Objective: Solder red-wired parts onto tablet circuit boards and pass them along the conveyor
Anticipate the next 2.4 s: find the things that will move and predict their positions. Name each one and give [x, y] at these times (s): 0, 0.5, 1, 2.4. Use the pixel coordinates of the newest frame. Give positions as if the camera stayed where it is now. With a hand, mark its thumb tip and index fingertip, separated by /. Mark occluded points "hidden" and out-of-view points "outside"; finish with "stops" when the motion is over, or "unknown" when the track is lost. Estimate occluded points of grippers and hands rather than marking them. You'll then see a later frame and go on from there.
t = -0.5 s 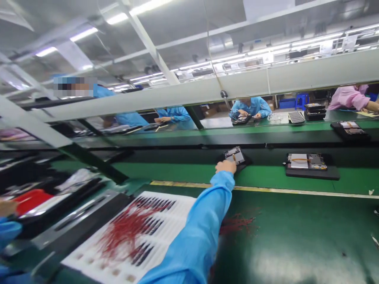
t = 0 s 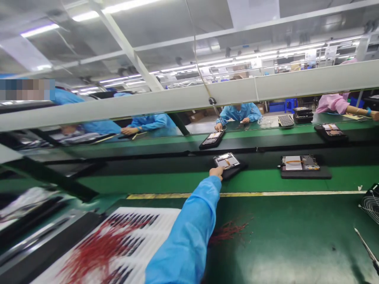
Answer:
black soldering iron: hidden outside [364, 243] outside
open tablet on black foam pad: [227, 163] [291, 223] [313, 276] [307, 258]
left hand: [227, 160]/[226, 163] [272, 213]/[279, 204] [286, 227]/[293, 219] outside

